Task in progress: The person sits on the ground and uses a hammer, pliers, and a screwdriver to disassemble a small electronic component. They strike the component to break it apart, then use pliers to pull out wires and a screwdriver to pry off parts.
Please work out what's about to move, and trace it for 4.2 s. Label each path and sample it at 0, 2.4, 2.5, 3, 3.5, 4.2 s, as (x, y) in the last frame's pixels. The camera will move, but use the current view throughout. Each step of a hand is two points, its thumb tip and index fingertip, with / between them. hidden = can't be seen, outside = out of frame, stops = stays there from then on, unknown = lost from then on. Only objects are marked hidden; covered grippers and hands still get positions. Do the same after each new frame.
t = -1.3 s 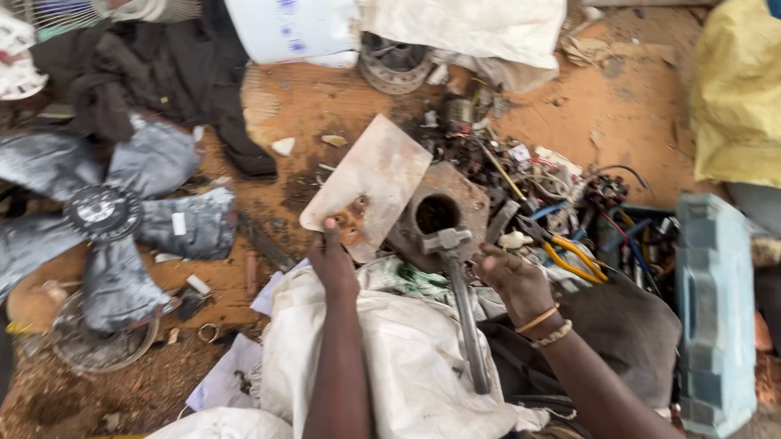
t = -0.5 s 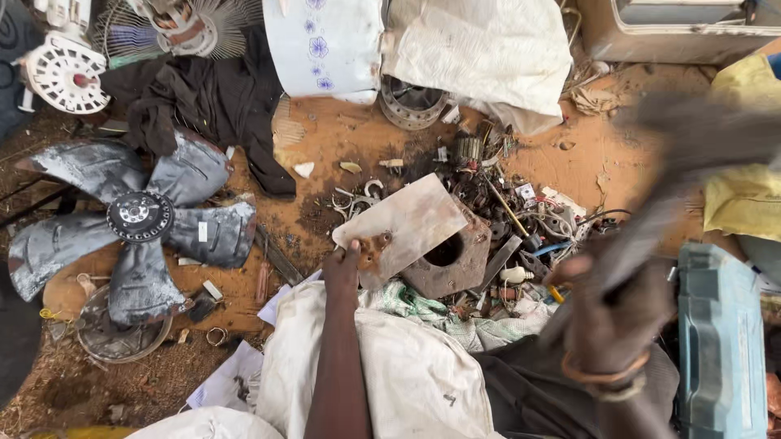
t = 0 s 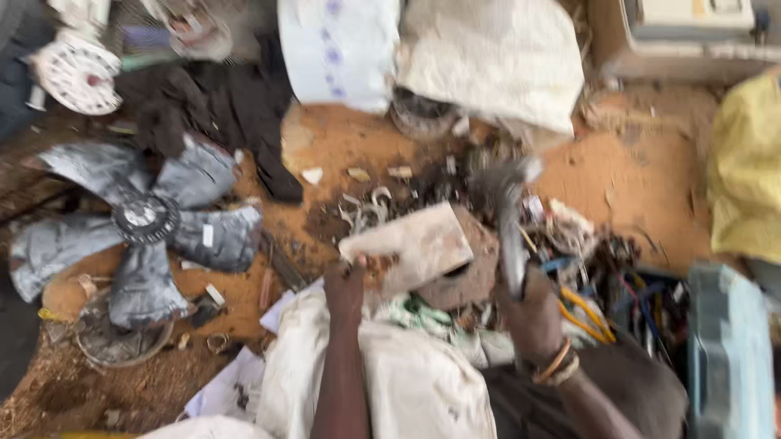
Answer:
steel hammer: (510, 232) (508, 285) (513, 302) (569, 238) (571, 240) (578, 245)
small black switch component with brass rod: (525, 235) (525, 235) (525, 235) (525, 235) (525, 235) (537, 264)
left hand: (366, 256)/(355, 278) (335, 365)/(349, 353) (327, 373)/(349, 373) (316, 360)/(342, 378) (296, 355)/(327, 375) (393, 346)/(385, 326)
right hand: (495, 287)/(505, 285) (497, 331)/(507, 338) (502, 338)/(510, 347) (546, 262)/(554, 271) (549, 276)/(546, 274) (522, 271)/(519, 261)

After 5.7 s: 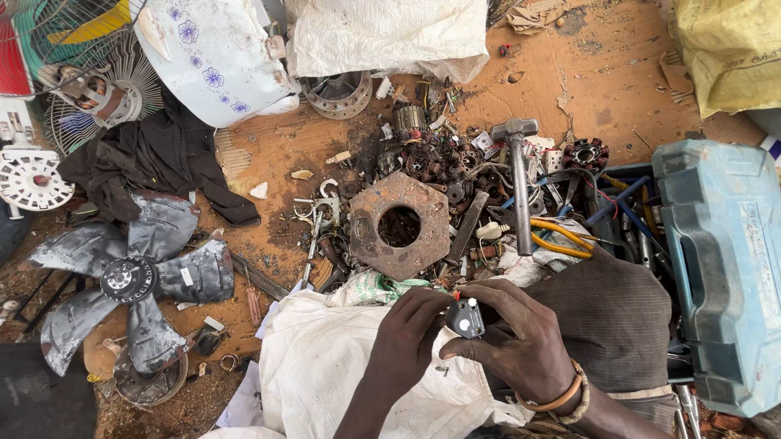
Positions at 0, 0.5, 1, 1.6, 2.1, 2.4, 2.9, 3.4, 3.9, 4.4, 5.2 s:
steel hammer: (520, 177) (520, 177) (517, 168) (485, 214) (400, 216) (393, 227) (402, 224) (403, 211) (395, 231) (399, 230) (394, 220)
small black switch component with brass rod: (463, 317) (458, 309) (353, 236) (371, 209) stops
left hand: (442, 321)/(448, 297) (441, 320)/(445, 299) (340, 259)/(342, 244) (353, 231)/(350, 222) (356, 232)/(356, 225) (354, 229)/(353, 225) (346, 229)/(348, 220) (349, 228)/(352, 221) (349, 228)/(351, 223) (339, 230)/(346, 221) (348, 228)/(347, 221)
right hand: (448, 357)/(463, 287) (445, 348)/(462, 284) (502, 212)/(530, 186) (486, 241)/(480, 247) (408, 238)/(410, 261) (410, 241)/(415, 262) (423, 246)/(429, 272) (421, 234)/(426, 259) (402, 245)/(413, 268) (410, 239)/(424, 249) (408, 238)/(424, 262)

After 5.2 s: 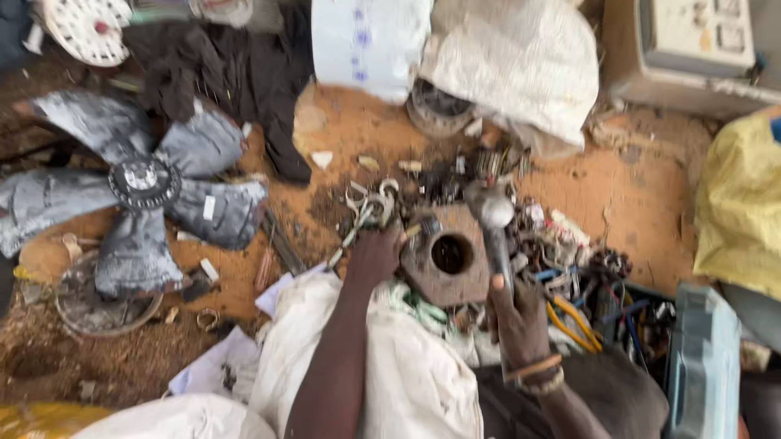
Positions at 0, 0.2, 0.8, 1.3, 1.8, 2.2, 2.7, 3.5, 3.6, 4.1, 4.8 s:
steel hammer: (499, 259) (461, 259) (479, 249) (481, 287) (492, 370) stops
small black switch component with brass rod: (427, 227) (421, 223) (424, 225) (426, 226) (485, 292) (492, 329) (497, 321) (485, 315) (484, 314) (487, 315) (546, 370)
black plastic switch cover: hidden hidden hidden hidden hidden hidden (558, 352) (531, 348) (540, 354) (598, 368) hidden
left hand: (398, 238)/(396, 231) (392, 237)/(391, 229) (401, 239)/(397, 235) (407, 236)/(399, 235) (456, 298)/(449, 289) (478, 341)/(478, 324) (502, 334)/(497, 328) (482, 334)/(479, 320) (478, 332)/(476, 321) (480, 334)/(480, 322) (523, 369)/(539, 350)
right hand: (495, 279)/(490, 306) (475, 278)/(470, 295) (483, 272)/(473, 296) (489, 305)/(474, 334) (521, 307)/(503, 298) (536, 308)/(511, 314) (579, 323)/(553, 331) (554, 345)/(530, 328) (566, 356)/(538, 332) (636, 366)/(612, 341) (591, 403)/(577, 392)

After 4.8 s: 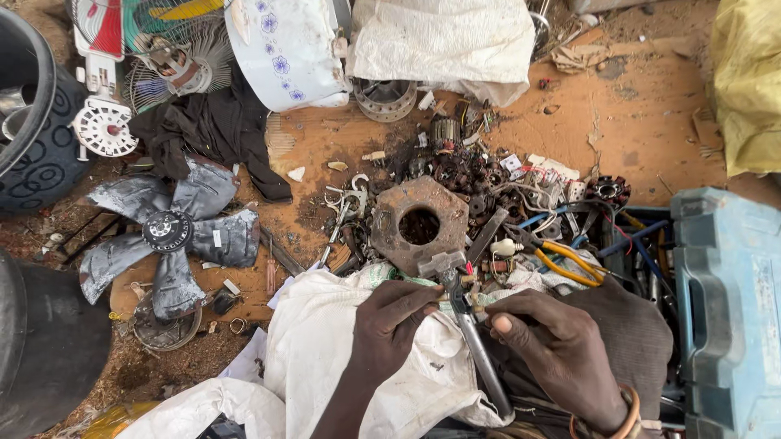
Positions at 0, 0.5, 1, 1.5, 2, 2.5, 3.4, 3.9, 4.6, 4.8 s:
small black switch component with brass rod: (456, 304) (456, 299) (459, 306) (459, 308) (458, 309) (459, 295) (465, 265) stops
left hand: (436, 307)/(440, 287) (418, 318)/(436, 295) (407, 329)/(435, 296) (407, 327)/(433, 297) (412, 330)/(435, 301) (421, 311)/(440, 287) (430, 277)/(446, 260) stops
right hand: (504, 327)/(498, 320) (484, 320)/(487, 309) (481, 321)/(482, 307) (485, 322)/(486, 308) (485, 325)/(485, 307) (488, 307)/(489, 293) (485, 276)/(485, 266) stops

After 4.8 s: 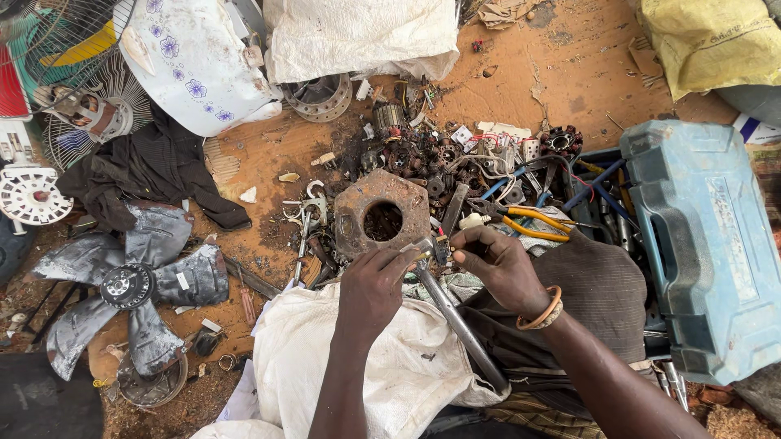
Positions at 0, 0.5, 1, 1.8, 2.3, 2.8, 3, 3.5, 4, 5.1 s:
small black switch component with brass rod: (434, 251) (434, 251) (432, 259) (406, 266) (421, 292) (431, 289) (427, 288) (428, 287) (386, 289) (405, 322)
left hand: (400, 270)/(413, 247) (399, 273)/(412, 250) (406, 276)/(413, 256) (390, 277)/(394, 260) (380, 317)/(400, 293) (391, 310)/(411, 286) (382, 311)/(406, 285) (386, 310)/(408, 286) (371, 309)/(373, 293) (404, 347)/(400, 303)
right hand: (454, 254)/(453, 245) (461, 253)/(456, 245) (512, 242)/(487, 237) outside (440, 287)/(429, 265) (461, 282)/(445, 279) (450, 293)/(442, 285) (446, 295)/(438, 289) (469, 249)/(458, 248) (435, 334)/(429, 315)

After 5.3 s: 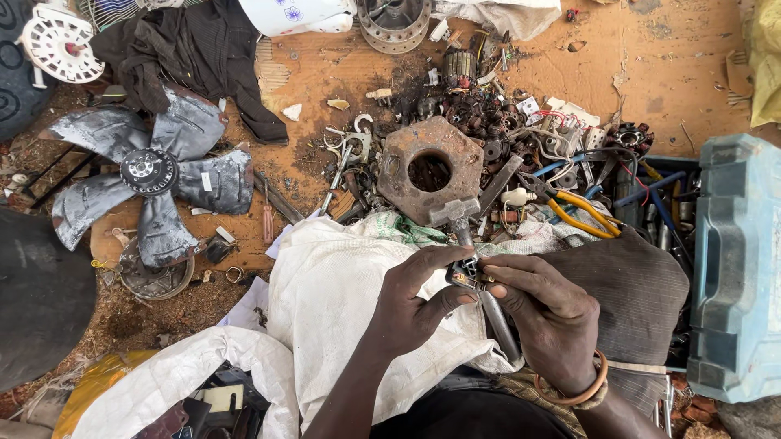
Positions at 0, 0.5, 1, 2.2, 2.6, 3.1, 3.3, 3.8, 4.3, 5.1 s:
small black switch component with brass rod: (464, 272) (469, 268) (475, 267) (413, 232) (412, 218) (460, 230) (469, 233) (478, 236) (476, 254) (490, 285)
yellow-handled pliers: (576, 211) (576, 211) (576, 211) (582, 212) (603, 186) (512, 267) (509, 271) (519, 259) (511, 274) (525, 290)
left hand: (474, 300)/(469, 250) (473, 291)/(471, 248) (478, 289)/(476, 248) (426, 249)/(401, 215) (432, 239)/(410, 198) (474, 255)/(457, 206) (477, 257)/(465, 210) (482, 258)/(473, 209) (486, 269)/(462, 223) (515, 319)/(470, 304)
right hand: (494, 291)/(491, 272) (510, 285)/(502, 272) (518, 268)/(508, 269) (565, 212)/(566, 190) (599, 204)/(605, 184) (507, 289)/(491, 261) (499, 289)/(501, 242) (517, 272)/(524, 223) (506, 277)/(510, 246) (525, 293)/(526, 245)

